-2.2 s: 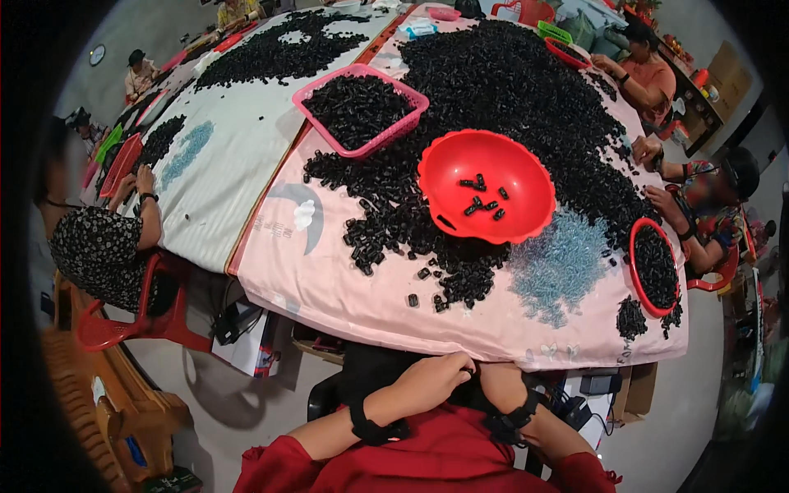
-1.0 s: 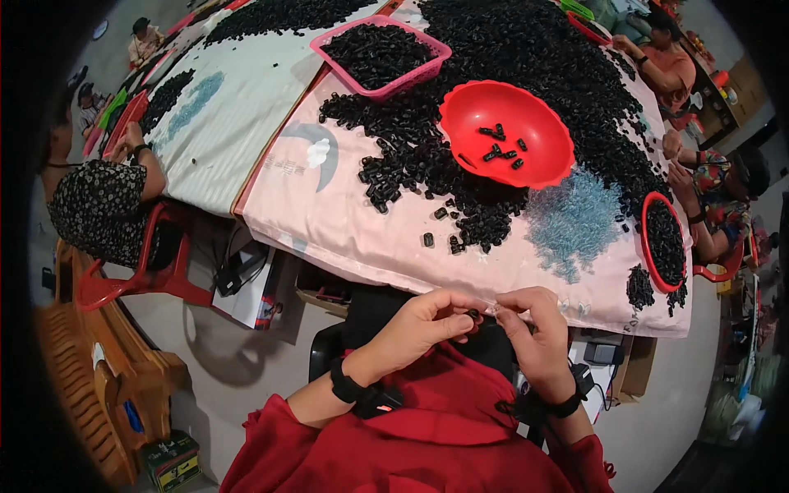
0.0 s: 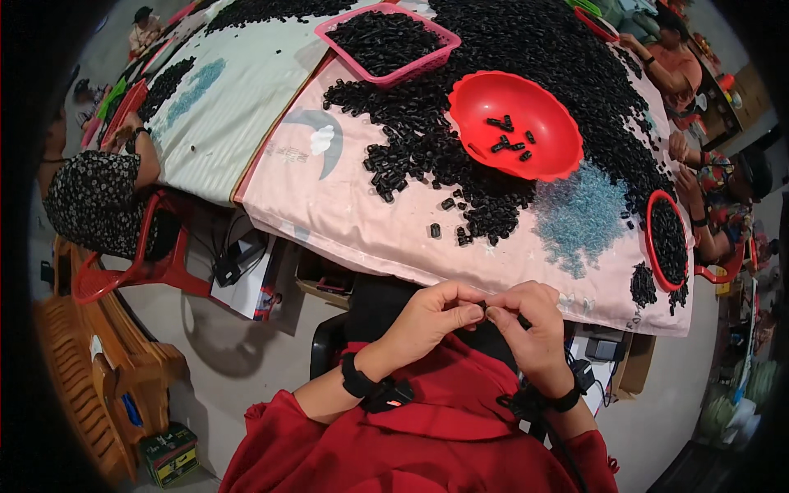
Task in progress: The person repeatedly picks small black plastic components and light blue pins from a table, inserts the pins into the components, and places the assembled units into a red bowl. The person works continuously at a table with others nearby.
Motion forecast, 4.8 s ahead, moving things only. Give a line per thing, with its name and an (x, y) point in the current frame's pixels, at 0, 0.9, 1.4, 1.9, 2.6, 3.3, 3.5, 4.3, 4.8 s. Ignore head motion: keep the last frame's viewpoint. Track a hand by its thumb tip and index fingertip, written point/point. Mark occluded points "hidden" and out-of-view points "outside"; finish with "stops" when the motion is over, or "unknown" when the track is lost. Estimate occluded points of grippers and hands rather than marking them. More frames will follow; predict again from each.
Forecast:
black plastic cap: (481, 307) (483, 317) (445, 281) (438, 279) (434, 277) (413, 284) (438, 287) (443, 291) (439, 299)
left hand: (478, 310)/(487, 300) (477, 323)/(487, 316) (440, 285)/(445, 276) (432, 285)/(439, 274) (427, 285)/(433, 273) (417, 285)/(409, 274) (443, 293)/(432, 281) (448, 296)/(437, 284) (444, 302)/(435, 293)
right hand: (491, 312)/(493, 306) (468, 255)/(467, 250) (472, 257)/(473, 254) (473, 256)/(469, 249) (467, 253)/(473, 248) (418, 232)/(424, 226) (414, 229)/(416, 224) (417, 228)/(421, 221) (416, 225)/(424, 222)

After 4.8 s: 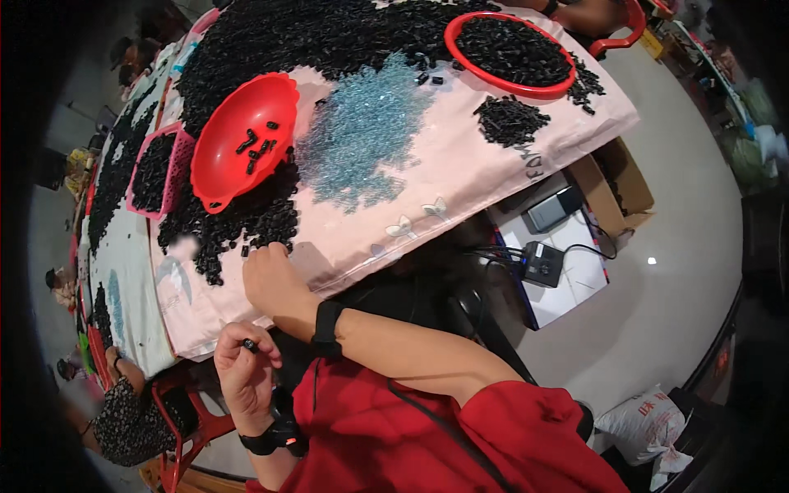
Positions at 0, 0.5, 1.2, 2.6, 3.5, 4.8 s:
black plastic cap: (249, 345) (270, 341) (305, 315) (313, 314) (315, 313) (321, 313)
small black plastic insert: hidden hidden (306, 285) (311, 312) (316, 312) hidden
left hand: (243, 349)/(252, 339) (266, 346)/(271, 332) (297, 322)/(310, 303) (312, 322)/(317, 305) (303, 315)/(326, 315) (311, 310)/(332, 318)
right hand: (258, 278)/(262, 270) (270, 274)/(269, 266) (317, 287)/(300, 276) (316, 314)/(301, 306) (328, 328)/(301, 304) (328, 326)/(308, 309)

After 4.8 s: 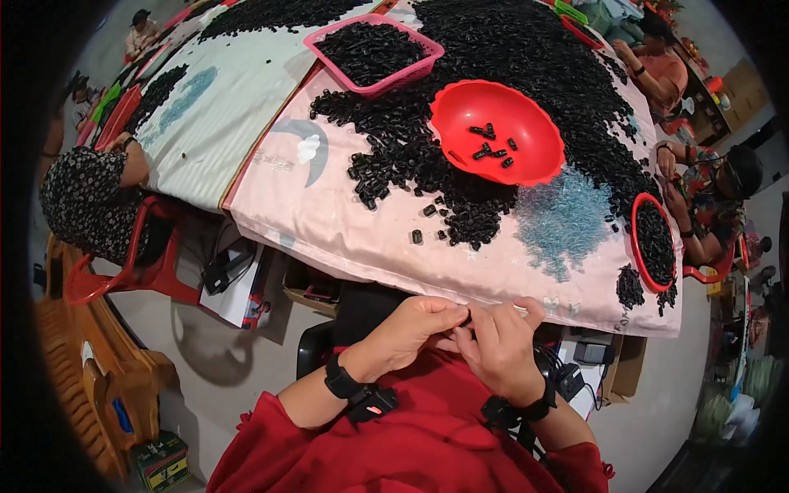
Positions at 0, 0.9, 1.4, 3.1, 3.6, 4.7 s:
black plastic cap: (469, 317) (446, 300) hidden hidden hidden hidden
black plastic cap: hidden hidden hidden hidden (458, 268) (463, 290)
left hand: (462, 308)/(467, 326) (436, 286)/(459, 300) (443, 267)/(448, 275) (456, 293)/(471, 294) (451, 266)/(466, 269) (457, 287)/(471, 287)
right hand: (461, 329)/(469, 309) (535, 266)/(537, 254) (509, 266)/(512, 261) (491, 257)/(483, 230) (485, 267)/(473, 241) (488, 281)/(487, 273)

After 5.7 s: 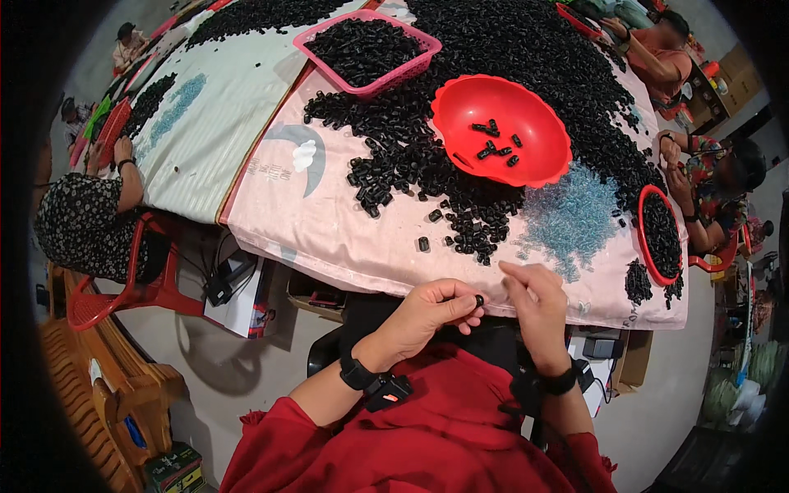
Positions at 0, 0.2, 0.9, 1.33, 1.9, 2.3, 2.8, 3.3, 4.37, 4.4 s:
small black plastic insert: hidden (486, 260) (488, 289) (483, 294) (483, 297) (486, 302) (487, 305) hidden hidden hidden
left hand: (469, 298)/(482, 300) (469, 300)/(482, 303) (472, 297)/(480, 298) (472, 296)/(479, 297) (474, 299)/(480, 299) (475, 299)/(483, 304) (477, 299)/(480, 309) (476, 301)/(473, 317) (459, 281)/(477, 300) (457, 280)/(476, 301)
right hand: (502, 286)/(500, 275) (491, 269)/(496, 261) (493, 290)/(495, 285) (487, 296)/(491, 288) (478, 314)/(486, 288) (475, 321)/(487, 292) (478, 318)/(486, 299) (474, 324)/(486, 320) (546, 268)/(549, 263) (549, 265)/(552, 261)

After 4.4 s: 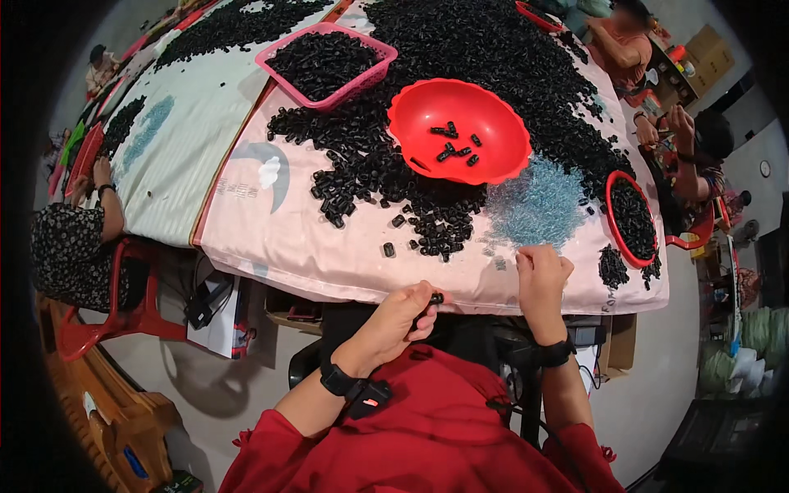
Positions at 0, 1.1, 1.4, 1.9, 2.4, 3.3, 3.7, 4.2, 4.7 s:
black plastic cap: (436, 298) (453, 142) (447, 124) hidden hidden hidden hidden hidden hidden
black plastic cap: (398, 221) hidden hidden hidden hidden (449, 277) (449, 278) (449, 286) (446, 279)
left hand: (425, 281)/(447, 301) (453, 139)/(462, 148) (453, 127)/(450, 134) (401, 230)/(395, 221) (430, 259)/(437, 260) (442, 278)/(452, 277) (440, 279)/(451, 281) (441, 287)/(453, 287) (440, 280)/(451, 283)
right hand: (519, 259)/(521, 254) (520, 259)/(519, 244) (520, 260)/(520, 249) (504, 262)/(505, 254) (497, 269)/(497, 262) (463, 282)/(459, 273) (457, 286)/(457, 278) (446, 265)/(454, 257) (460, 266)/(459, 251)

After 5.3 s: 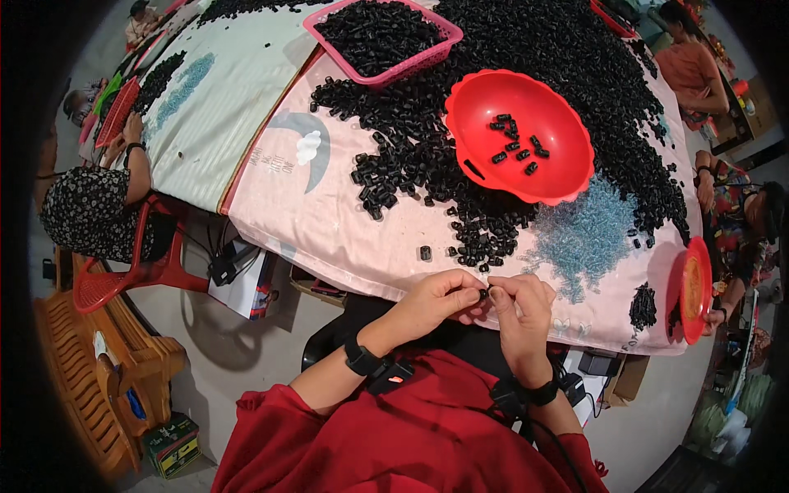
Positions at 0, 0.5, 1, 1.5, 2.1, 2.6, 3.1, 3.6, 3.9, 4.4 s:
black plastic cap: (482, 293) (483, 291) (487, 295) (487, 301) (486, 316) (490, 319) (495, 319) (496, 320) (491, 327) (485, 314)
left hand: (475, 290)/(483, 295) (475, 291)/(484, 297) (478, 288)/(487, 298) (481, 295)/(486, 302) (481, 306)/(480, 326) (484, 309)/(483, 328) (491, 309)/(491, 328) (491, 312)/(493, 326) (485, 319)/(487, 339) (481, 309)/(491, 315)
right hand: (494, 291)/(491, 283) (488, 294)/(490, 282) (479, 311)/(493, 282) (480, 317)/(492, 292) (473, 330)/(492, 332) (473, 331)/(495, 331) (483, 332)/(499, 332) (483, 332)/(501, 333) (478, 339)/(495, 342) (522, 317)/(534, 309)

